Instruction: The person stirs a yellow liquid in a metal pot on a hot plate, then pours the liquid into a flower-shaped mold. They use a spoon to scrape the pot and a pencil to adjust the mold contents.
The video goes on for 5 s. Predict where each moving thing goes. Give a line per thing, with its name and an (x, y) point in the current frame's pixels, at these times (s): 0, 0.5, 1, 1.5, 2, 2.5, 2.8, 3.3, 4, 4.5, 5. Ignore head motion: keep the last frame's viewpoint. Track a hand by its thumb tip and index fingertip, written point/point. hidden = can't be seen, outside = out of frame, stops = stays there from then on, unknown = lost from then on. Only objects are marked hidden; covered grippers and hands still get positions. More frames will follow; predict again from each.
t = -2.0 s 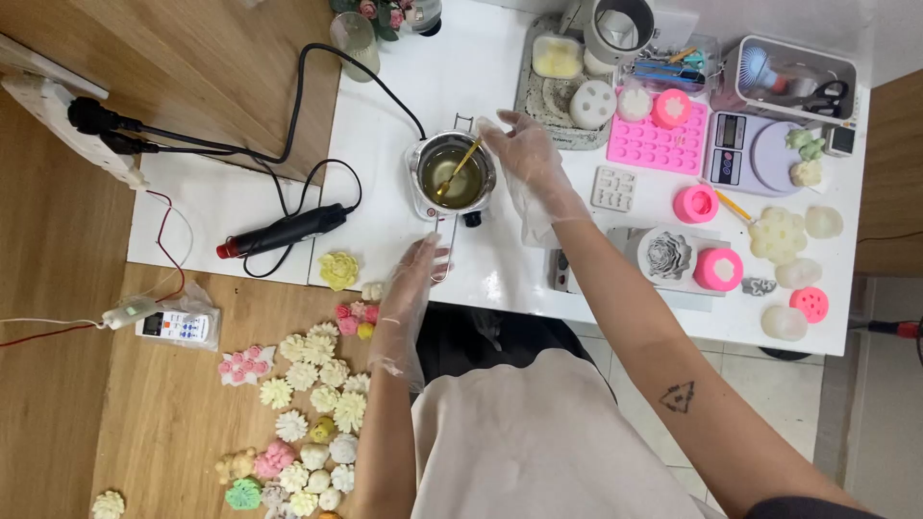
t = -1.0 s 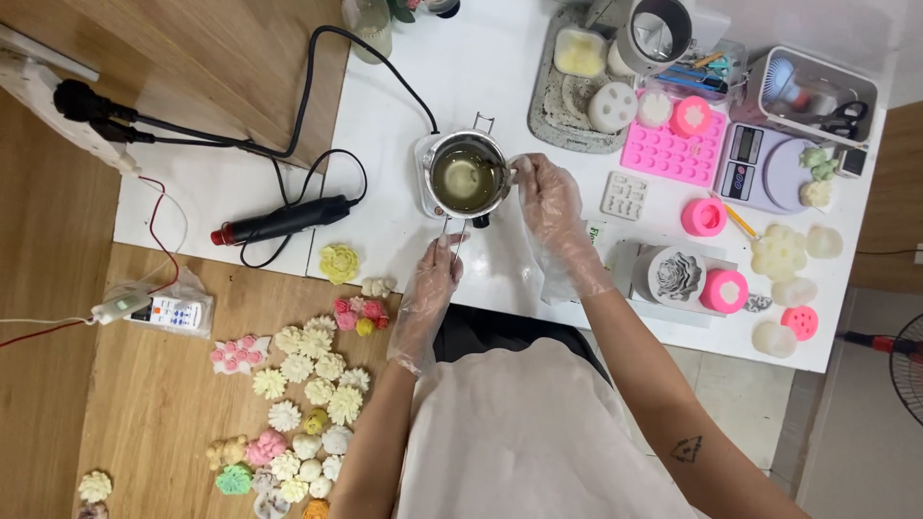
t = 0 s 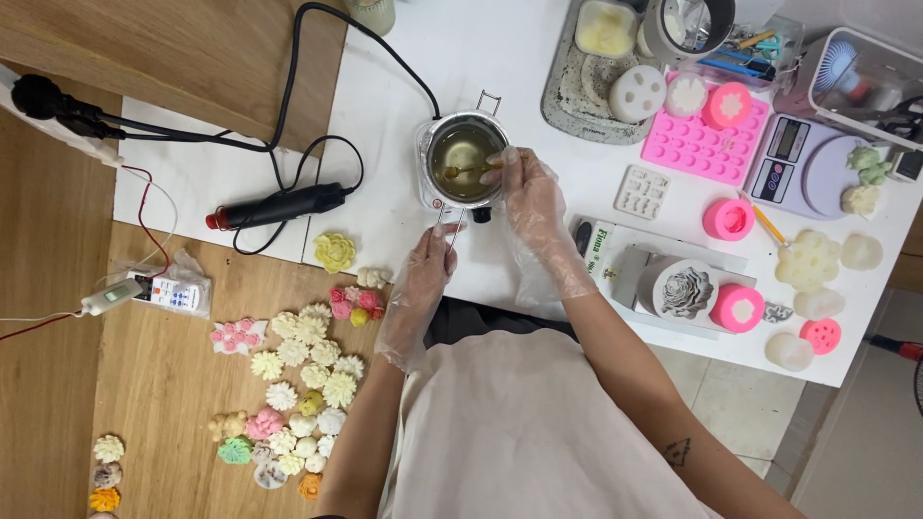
small gold spoon: (476, 169) (467, 150) (462, 151) (464, 169) (466, 163) (464, 173) (479, 167) (810, 157) (774, 155) (529, 152) (472, 151)
right hand: (506, 152)/(492, 166) (500, 134)/(485, 146) (496, 136)/(481, 153) (480, 168)/(475, 166) (494, 160)/(478, 165) (511, 163)/(492, 171) (536, 162)/(511, 170) (880, 179)/(855, 173) (781, 157)/(772, 157) (592, 146)/(561, 159) (505, 148)/(486, 155)

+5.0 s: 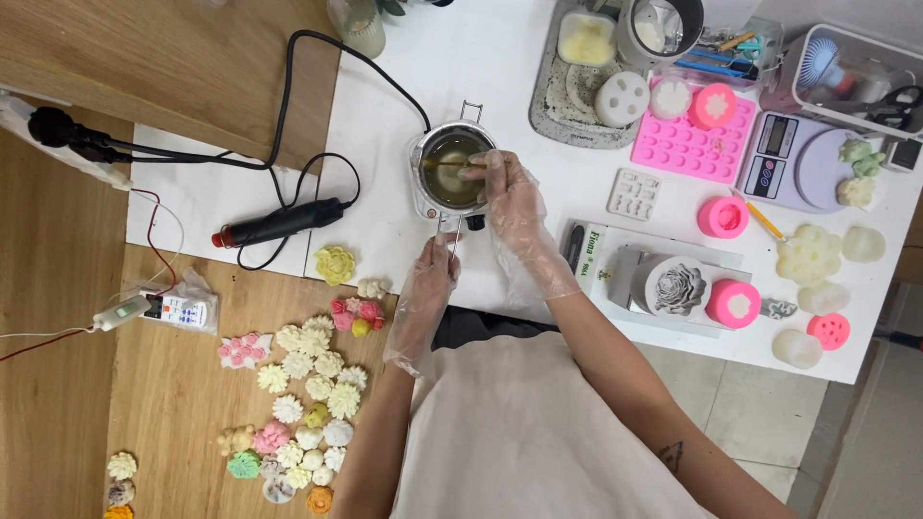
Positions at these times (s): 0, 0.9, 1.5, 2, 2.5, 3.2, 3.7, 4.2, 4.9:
steel melting pot with wire handle: (457, 167) (456, 176) (457, 172) (455, 171) (465, 173) (461, 172) (502, 192) (596, 233) (642, 254)
small gold spoon: (461, 163) (542, 173) (776, 146) (764, 143) (767, 125) (481, 173) (541, 184) (675, 221) (721, 237)
left hand: (443, 236)/(464, 242) (440, 243)/(460, 247) (445, 236)/(460, 244) (445, 236)/(461, 245) (450, 237)/(469, 244) (442, 219)/(456, 257) (461, 246)/(468, 279) (561, 306)/(539, 329) (631, 330)/(606, 351)
right hand: (490, 157)/(473, 165) (610, 172)/(578, 178) (787, 144)/(775, 148) (765, 156)/(758, 153) (813, 147)/(790, 140) (491, 159)/(478, 166) (579, 180)/(556, 180) (739, 221)/(700, 219) (786, 229)/(740, 225)

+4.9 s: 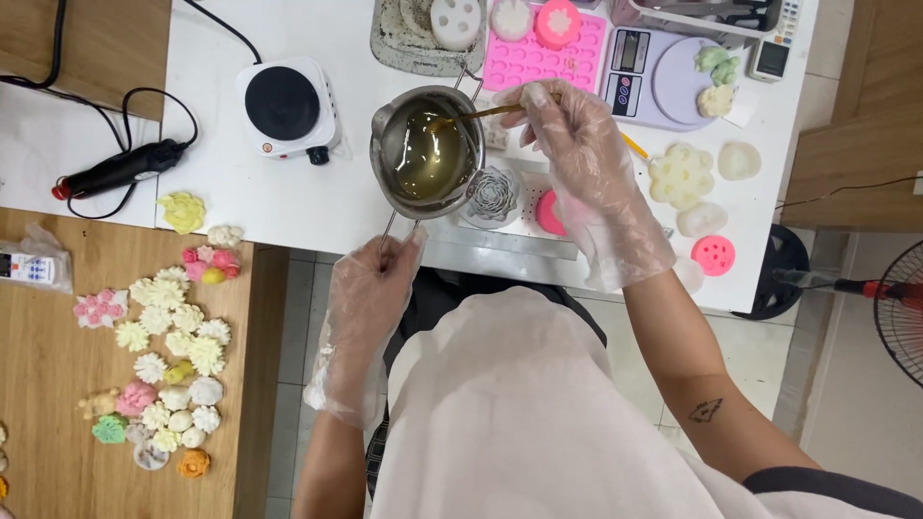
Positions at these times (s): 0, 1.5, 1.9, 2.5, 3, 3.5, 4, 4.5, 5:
steel melting pot with wire handle: (427, 151) (450, 152) (451, 151) (455, 154) (457, 159) (459, 160) (463, 163) stops
small gold spoon: (479, 114) (500, 119) (504, 122) (509, 125) (514, 127) (519, 129) (522, 135) (524, 138) (530, 140)
right hand: (533, 92)/(507, 102) (550, 105)/(521, 111) (554, 110)/(525, 115) (560, 112)/(530, 115) (563, 114)/(531, 118) (566, 120)/(537, 122) (565, 124)/(536, 127) (567, 127)/(540, 130) (569, 133)/(540, 133)

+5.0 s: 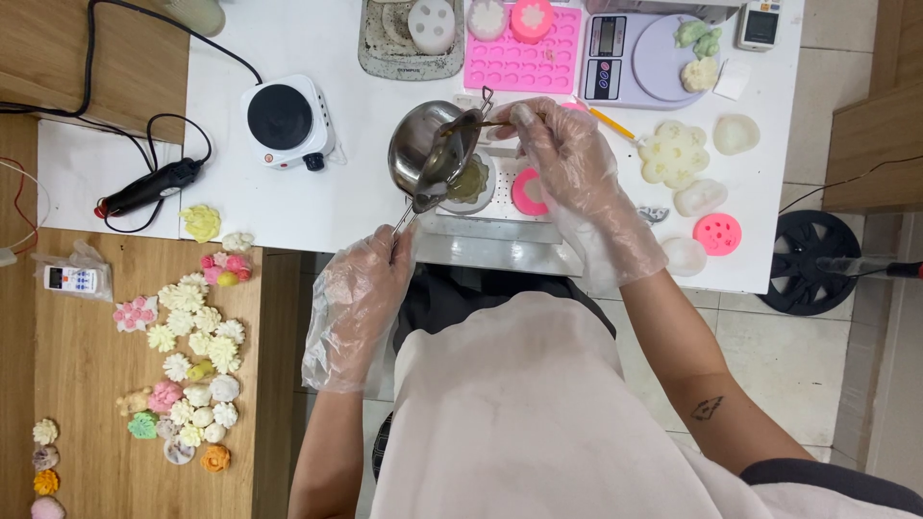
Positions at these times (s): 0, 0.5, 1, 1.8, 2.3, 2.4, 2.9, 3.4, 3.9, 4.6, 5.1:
steel melting pot with wire handle: (436, 153) (442, 148) (450, 147) (450, 136) (449, 132) (449, 130) (449, 130) (450, 133) (444, 132) (441, 133) (420, 138)
small gold spoon: (487, 124) (500, 123) (511, 121) (504, 130) (506, 136) (506, 129) (502, 131) (503, 133) (500, 143) (499, 132) (502, 162)
left hand: (405, 232)/(391, 255) (407, 229)/(390, 252) (410, 231)/(392, 251) (408, 223)/(387, 239) (401, 221)/(381, 237) (402, 217)/(380, 238) (402, 217)/(380, 240) (401, 227)/(381, 241) (399, 223)/(380, 240) (399, 221)/(380, 246) (401, 217)/(386, 251)
right hand: (520, 112)/(500, 117) (527, 116)/(508, 118) (530, 119)/(518, 118) (546, 114)/(523, 118) (551, 111)/(527, 122) (550, 108)/(526, 120) (544, 114)/(517, 120) (545, 114)/(521, 121) (551, 114)/(527, 126) (539, 113)/(517, 122) (531, 137)/(518, 150)

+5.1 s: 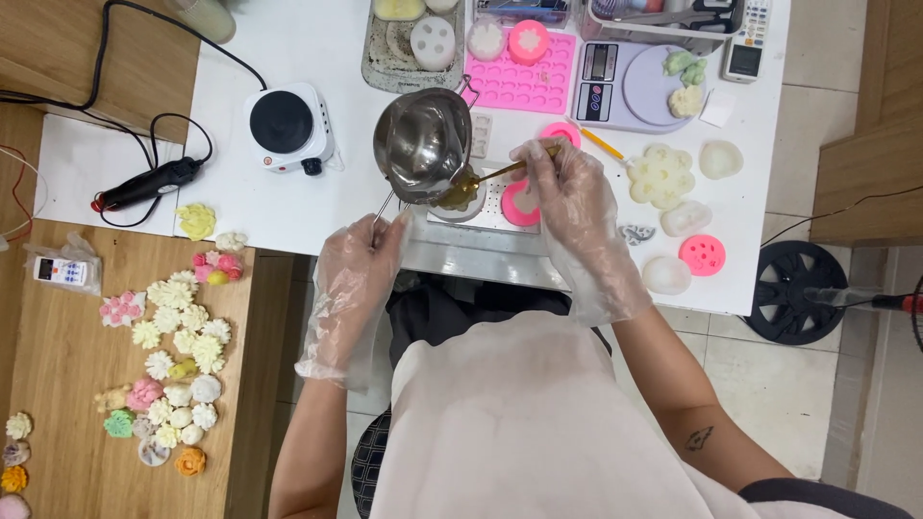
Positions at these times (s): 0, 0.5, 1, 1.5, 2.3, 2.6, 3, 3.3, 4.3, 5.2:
steel melting pot with wire handle: (424, 144) (410, 137) (349, 129) (296, 110) (276, 98) (287, 99) (291, 95) (297, 98) (306, 94) (317, 97)
small gold spoon: (502, 170) (511, 131) (362, 105) (320, 116) (314, 130) (320, 140) (321, 127) (320, 119) (330, 131) (337, 136)
left hand: (402, 219)/(386, 252) (403, 215)/(395, 247) (343, 209)/(342, 240) (289, 190)/(284, 224) (269, 179)/(263, 214) (280, 183)/(274, 212) (281, 180)/(273, 210) (287, 185)/(278, 215) (294, 180)/(283, 209) (302, 185)/(292, 212)
right hand: (530, 147)/(518, 160) (558, 108)/(541, 117) (394, 109)/(392, 111) (348, 121)/(351, 126) (339, 139)/(347, 142) (349, 139)/(354, 149) (349, 130)/(356, 136) (348, 123)/(355, 127) (361, 134)/(364, 141) (368, 142)/(369, 150)

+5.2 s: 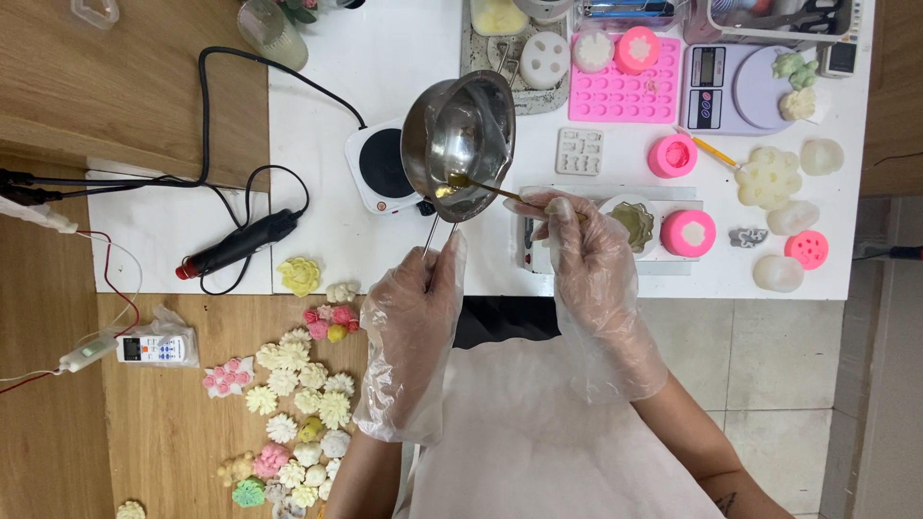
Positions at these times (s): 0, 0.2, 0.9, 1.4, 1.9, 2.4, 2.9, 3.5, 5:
steel melting pot with wire handle: (459, 144) (460, 146) (465, 150) (466, 147) (468, 147) (471, 146) (475, 146) (484, 149) (490, 153)
small gold spoon: (496, 190) (502, 178) (501, 185) (498, 197) (502, 193) (493, 202) (502, 191) (501, 205) (505, 210)
left hand: (451, 247)/(438, 277) (452, 246)/(439, 276) (456, 244)/(439, 278) (460, 241)/(444, 276) (461, 242)/(445, 274) (463, 243)/(444, 272) (464, 243)/(449, 272) (471, 246)/(452, 282) (474, 249)/(455, 287)
right hand: (554, 200)/(528, 201) (562, 192)/(538, 189) (555, 204)/(532, 196) (554, 220)/(524, 212) (553, 215)/(525, 209) (533, 236)/(524, 212) (538, 242)/(531, 214) (550, 243)/(531, 221) (569, 251)/(541, 222)

